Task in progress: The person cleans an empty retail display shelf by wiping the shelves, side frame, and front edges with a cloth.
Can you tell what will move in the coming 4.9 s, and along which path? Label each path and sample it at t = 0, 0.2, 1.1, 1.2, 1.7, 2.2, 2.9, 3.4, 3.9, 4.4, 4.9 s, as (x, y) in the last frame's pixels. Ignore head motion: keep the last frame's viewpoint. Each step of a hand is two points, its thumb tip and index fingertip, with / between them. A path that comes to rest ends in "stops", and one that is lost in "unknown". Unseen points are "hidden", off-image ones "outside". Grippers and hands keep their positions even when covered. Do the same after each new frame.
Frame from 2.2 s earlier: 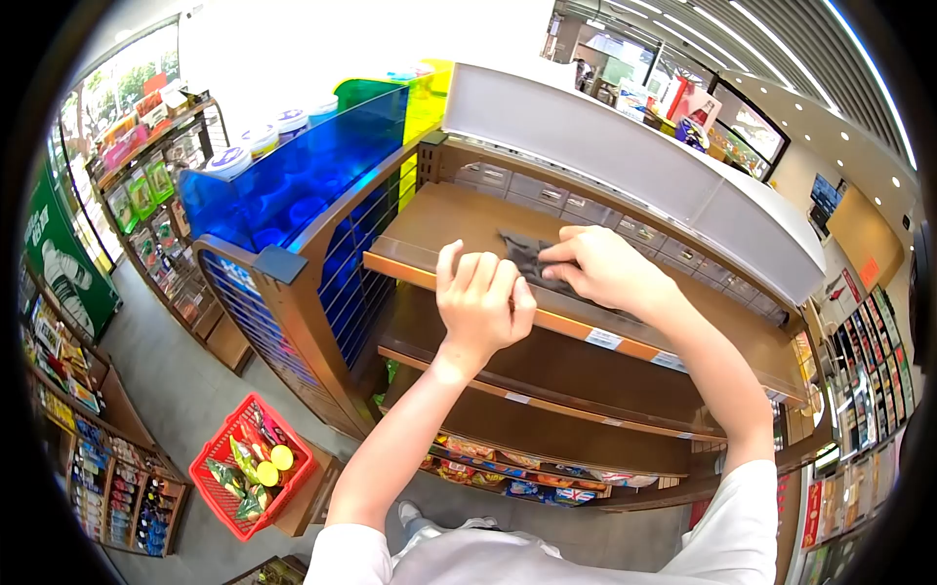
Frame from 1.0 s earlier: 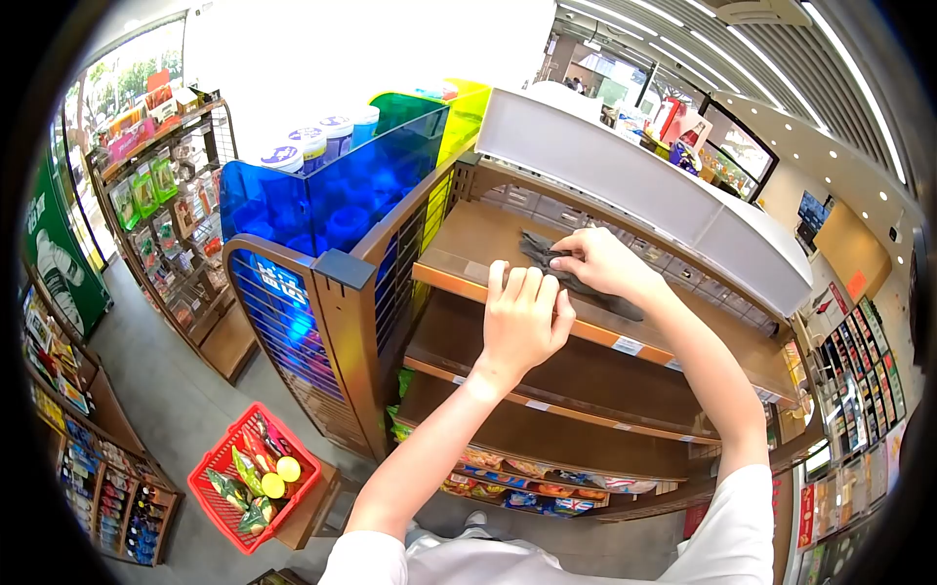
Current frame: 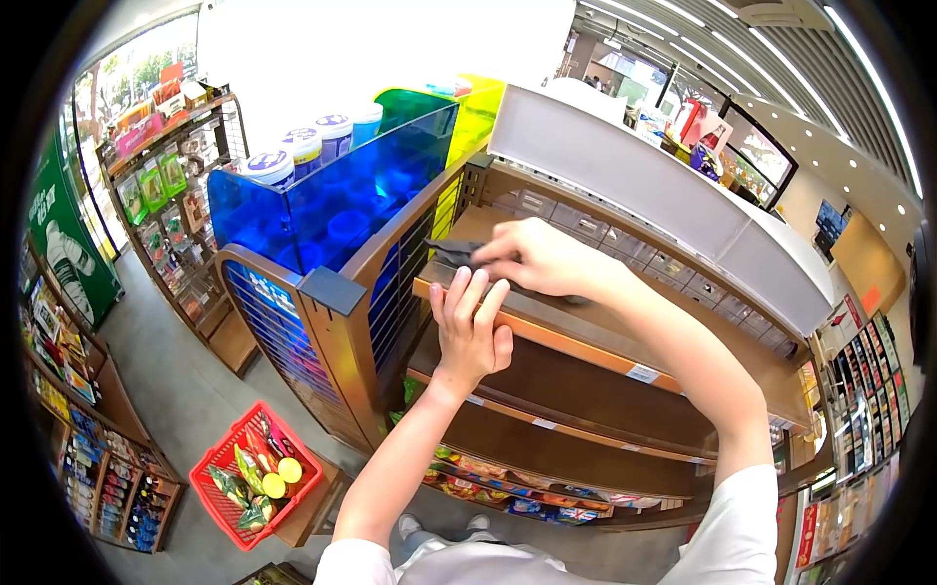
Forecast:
dark gray cloth: (490, 265) (508, 260) (526, 245) (547, 248) (519, 274) (537, 277) (553, 278) (571, 263) (554, 249) (571, 295) (588, 310)
left hand: (507, 327)/(498, 281) (508, 328)/(502, 283) (510, 330)/(504, 286) (510, 329)/(504, 285) (511, 328)/(502, 285) (506, 318)/(499, 281) (538, 277)/(527, 272) (556, 264)/(541, 257) (553, 245)/(557, 237) (570, 282)/(572, 266) (576, 308)/(576, 288)
right hand: (487, 275)/(475, 260) (482, 241)/(488, 234) (497, 224)/(506, 220) (524, 225)/(534, 222) (504, 269)/(495, 246) (627, 403)/(647, 358) (613, 373)/(632, 350) (612, 371)/(633, 350) (610, 372)/(633, 350) (612, 372)/(632, 351) (637, 394)/(678, 343)

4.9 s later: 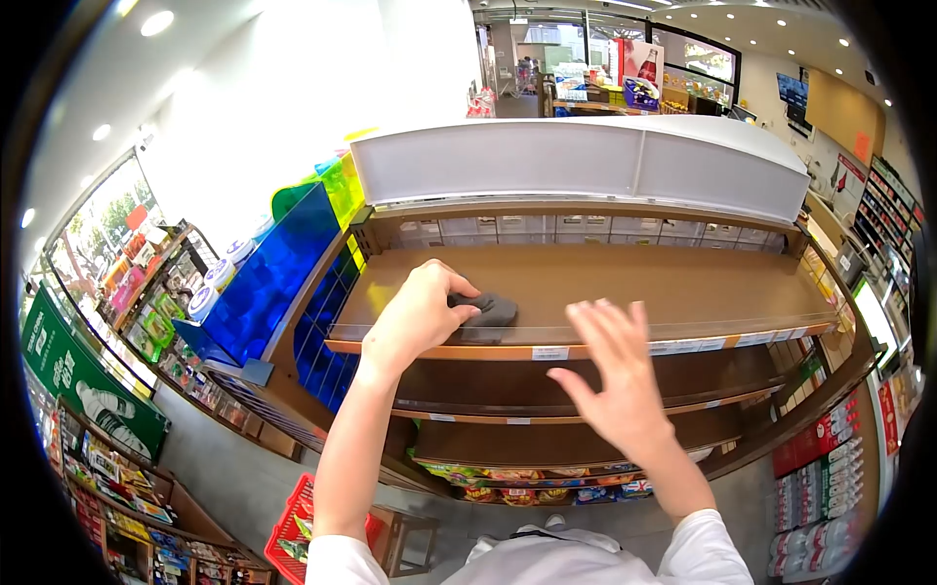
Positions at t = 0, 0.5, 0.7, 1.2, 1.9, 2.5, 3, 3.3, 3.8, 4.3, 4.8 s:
dark gray cloth: (482, 310) (503, 272) (522, 293) (531, 284) (558, 309) (559, 311) (574, 260) (629, 311) (601, 259) (652, 306) (649, 279)
left hand: (470, 313)/(468, 294) (494, 262)/(490, 246) (513, 281)/(506, 274) (529, 277)/(520, 259) (559, 305)/(549, 289) (554, 304)/(551, 293) (568, 254)/(562, 242) (616, 308)/(610, 296) (598, 253)/(588, 241) (639, 301)/(631, 291) (642, 269)/(635, 254)
right hand: (555, 376)/(571, 310) (638, 361)/(652, 330) (637, 358)/(654, 329) (635, 361)/(653, 331) (641, 358)/(657, 329) (635, 358)/(651, 330) stops

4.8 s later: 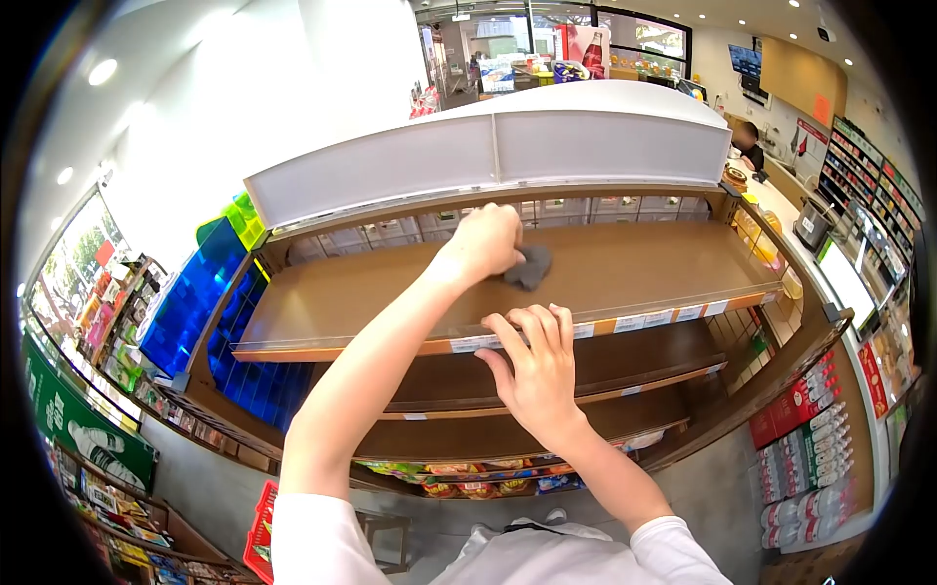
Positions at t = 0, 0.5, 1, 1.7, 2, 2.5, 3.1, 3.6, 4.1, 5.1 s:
dark gray cloth: (521, 266) (535, 291) (530, 298) (564, 256) (579, 260) (604, 252) (642, 287) (579, 263) (577, 263) (650, 264)
left hand: (514, 256)/(506, 241) (523, 287)/(515, 274) (522, 291)/(513, 276) (557, 249)/(549, 236) (577, 255)/(570, 243) (598, 247)/(593, 232) (632, 290)/(622, 273) (579, 255)/(564, 240) (578, 259)/(560, 244) (647, 249)/(639, 242)
right hand: (484, 350)/(490, 325) (499, 360)/(504, 315) (639, 333)/(651, 294) (635, 332)/(652, 305) (633, 332)/(652, 305) (637, 330)/(653, 305) (635, 332)/(653, 305) (653, 334)/(666, 288) (716, 323)/(729, 278) (717, 321)/(731, 291)

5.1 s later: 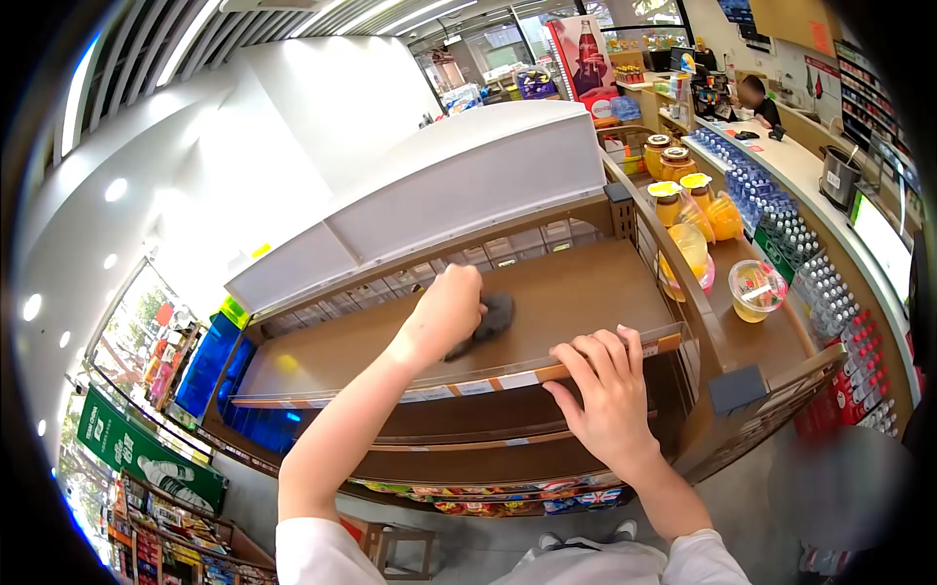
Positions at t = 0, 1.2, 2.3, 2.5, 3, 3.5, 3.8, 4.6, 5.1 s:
dark gray cloth: (488, 320) (545, 271) (639, 301) (646, 306) (633, 272) (590, 299) (598, 231) (587, 216) (472, 249)
left hand: (478, 306)/(471, 299) (527, 265)/(525, 263) (625, 290)/(624, 285) (628, 303)/(625, 295) (620, 271)/(621, 252) (579, 300)/(594, 272) (581, 230)/(602, 201) (571, 216)/(586, 195) (458, 247)/(468, 229)
right hand: (554, 386)/(557, 352) (553, 383)/(557, 352) (551, 381)/(556, 352) (554, 381)/(559, 352) (552, 380)/(557, 353) (550, 381)/(557, 353) (551, 380)/(559, 354) (555, 381)/(559, 350) (542, 363)/(563, 327)

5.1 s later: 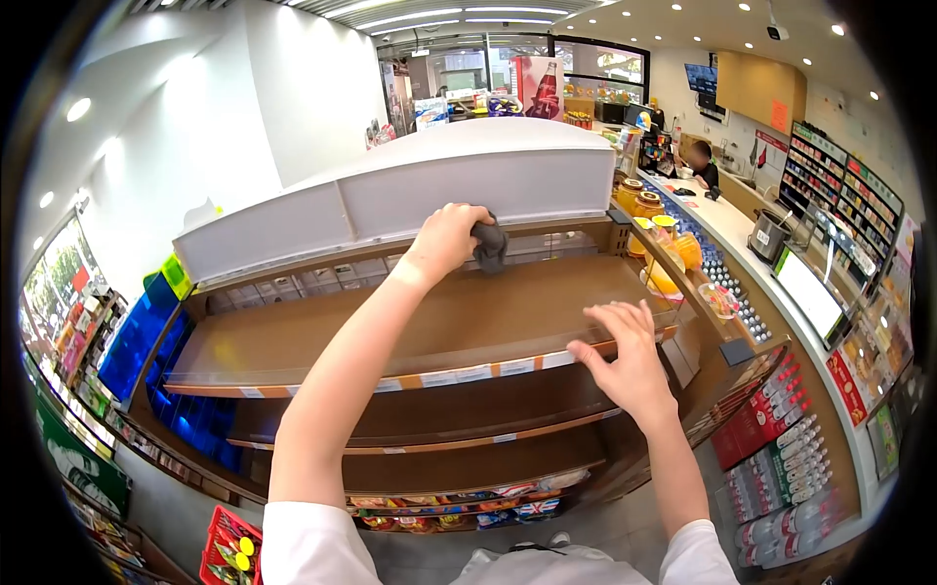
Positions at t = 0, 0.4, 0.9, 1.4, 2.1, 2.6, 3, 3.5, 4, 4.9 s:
dark gray cloth: (488, 243) (414, 251) (409, 252) (405, 253) (323, 268) (305, 275) (261, 283) (217, 293) (184, 301) hidden
left hand: (473, 239)/(487, 223) (400, 251)/(409, 236) (390, 253)/(401, 237) (388, 258)/(396, 237) (311, 271)/(318, 255) (290, 267)/(295, 256) (246, 282)/(244, 270) (214, 289)/(215, 278) (200, 291)/(196, 288) (152, 355)/(152, 349)
right hand: (572, 347)/(590, 316) (453, 370)/(461, 343) (421, 373)/(430, 353) (418, 371)/(432, 363) (439, 349)/(455, 359) (270, 398)/(265, 361) (264, 414)/(257, 369) (266, 411)/(259, 369) (263, 411)/(257, 369) (250, 400)/(250, 360)

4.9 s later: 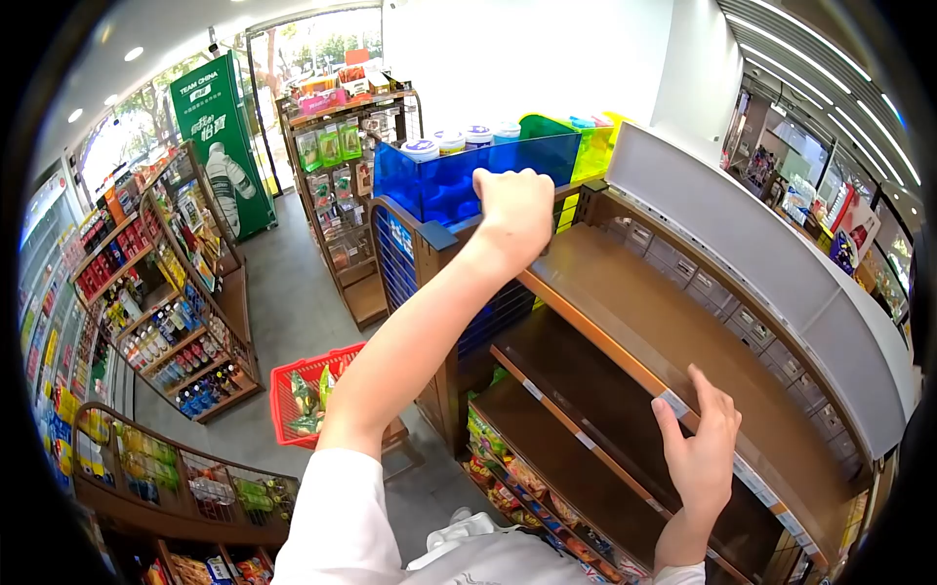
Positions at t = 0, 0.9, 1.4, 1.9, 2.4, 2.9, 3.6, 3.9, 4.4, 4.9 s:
dark gray cloth: hidden (437, 245) (436, 241) (412, 220) (431, 242) (449, 243) (440, 239) (438, 235) (440, 243) (410, 238)
left hand: (528, 213)/(530, 206) (450, 259)/(436, 232) (429, 243)/(420, 226) (401, 221)/(394, 200) (413, 260)/(417, 233) (432, 261)/(455, 250) (420, 260)/(450, 240) (421, 248)/(453, 234) (421, 260)/(456, 243) (391, 236)/(407, 232)
right hand: (659, 403)/(695, 368) (428, 288)/(471, 257) (422, 291)/(449, 261) (438, 293)/(473, 269) (439, 308)/(483, 293) (411, 292)/(460, 271) (417, 298)/(459, 264) (423, 301)/(459, 266) (425, 300)/(434, 305) (427, 293)/(427, 300)

